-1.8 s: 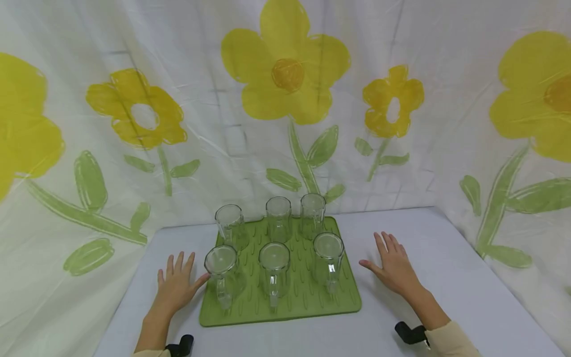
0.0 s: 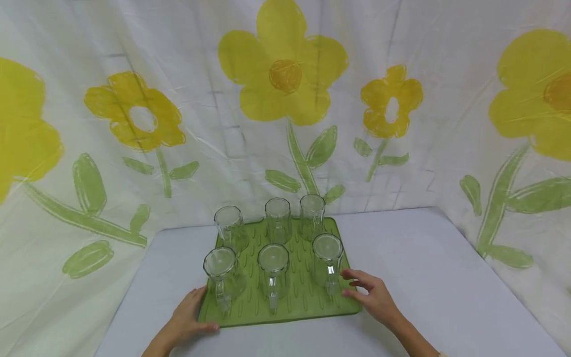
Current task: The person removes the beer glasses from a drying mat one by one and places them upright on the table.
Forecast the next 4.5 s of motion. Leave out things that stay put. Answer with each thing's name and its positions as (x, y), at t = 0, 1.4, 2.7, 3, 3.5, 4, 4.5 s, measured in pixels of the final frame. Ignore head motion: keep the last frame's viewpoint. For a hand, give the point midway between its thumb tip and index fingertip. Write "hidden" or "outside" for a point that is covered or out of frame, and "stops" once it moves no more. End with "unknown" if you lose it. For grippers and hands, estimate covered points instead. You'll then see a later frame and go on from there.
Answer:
clear glass beer mug: (327, 261) (330, 260) (325, 254) (327, 250) (332, 243) (333, 237) (332, 231)
right hand: (338, 282) (331, 284) (342, 270) (346, 265) (351, 258) (352, 251) (350, 244)

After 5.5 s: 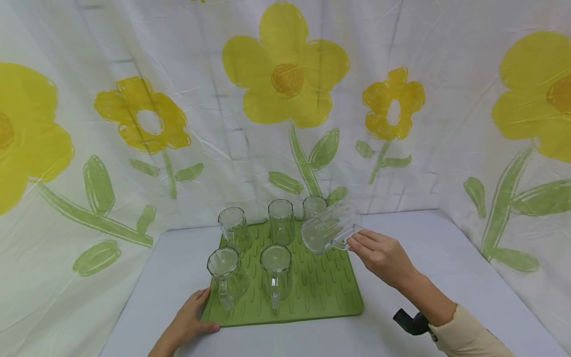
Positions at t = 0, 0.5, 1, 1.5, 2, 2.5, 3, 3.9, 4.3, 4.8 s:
clear glass beer mug: (331, 227) (329, 227) (328, 226) (323, 226) (322, 225) (318, 227) (315, 229) stops
left hand: (212, 308) (196, 285) (204, 249) (234, 220) (276, 210) (301, 213) (305, 220) (307, 222) (303, 222) (302, 226)
right hand: (346, 243) (345, 244) (344, 244) (341, 242) (340, 242) (336, 245) (334, 247) (333, 247) (337, 240) (340, 227)

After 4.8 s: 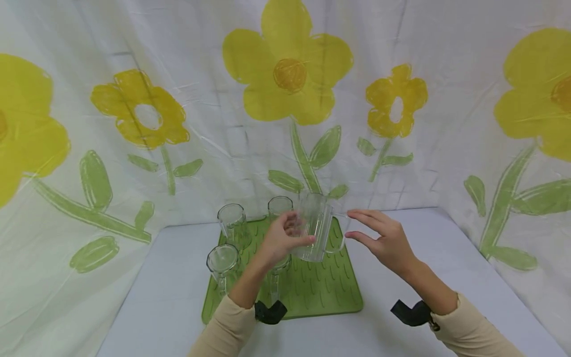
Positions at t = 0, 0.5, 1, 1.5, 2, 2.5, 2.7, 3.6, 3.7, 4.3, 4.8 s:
clear glass beer mug: (312, 226) (314, 227) (316, 225) (317, 225) (318, 223) (321, 221) (323, 220) (337, 203) (338, 201) (348, 192) (355, 189)
left hand: (303, 224) (304, 226) (306, 229) (306, 230) (308, 229) (309, 228) (308, 230) (287, 238) (281, 240) (248, 243) (225, 250)
right hand: (343, 226) (345, 224) (344, 225) (342, 228) (345, 224) (350, 221) (352, 220) (363, 210) (365, 208) (370, 201) (373, 198)

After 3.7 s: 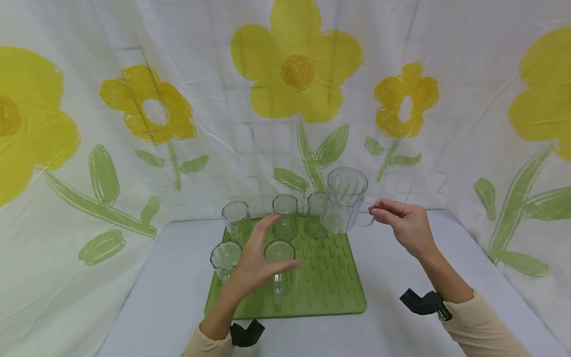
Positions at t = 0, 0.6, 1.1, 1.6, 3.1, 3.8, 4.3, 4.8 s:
clear glass beer mug: (344, 201) (354, 192) (361, 190) (367, 191) (368, 208) (362, 210) stops
left hand: (285, 239) (252, 241) (229, 247) (214, 256) (211, 295) (214, 303) (214, 303) unknown
right hand: (371, 209) (376, 201) (380, 199) (383, 201) (376, 218) (368, 221) (367, 223) (375, 226)

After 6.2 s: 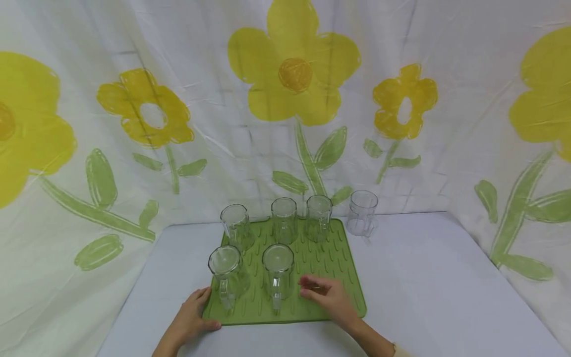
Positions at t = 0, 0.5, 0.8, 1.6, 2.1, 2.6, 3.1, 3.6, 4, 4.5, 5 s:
clear glass beer mug: (278, 273) (278, 273) (278, 271) (280, 268) (283, 266) (283, 268) (285, 266) (287, 262) (292, 258) (297, 255) (301, 245)
right hand: (296, 286) (274, 299) (269, 298) (276, 294) (284, 287) (287, 291) (290, 285) (296, 277) (301, 272) (309, 268) (320, 258)

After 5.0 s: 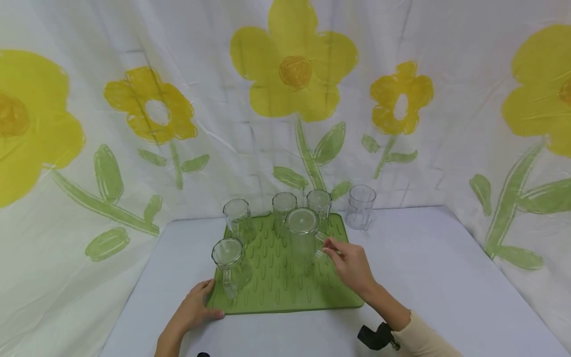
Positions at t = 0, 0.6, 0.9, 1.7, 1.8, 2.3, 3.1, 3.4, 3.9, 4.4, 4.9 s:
clear glass beer mug: (302, 238) (308, 227) (308, 222) (310, 217) (309, 216) (308, 216) (309, 219) (308, 219) (309, 221) (308, 223) (305, 227)
right hand: (319, 249) (328, 240) (330, 236) (333, 232) (332, 231) (333, 232) (333, 234) (334, 236) (334, 237) (333, 239) (330, 245)

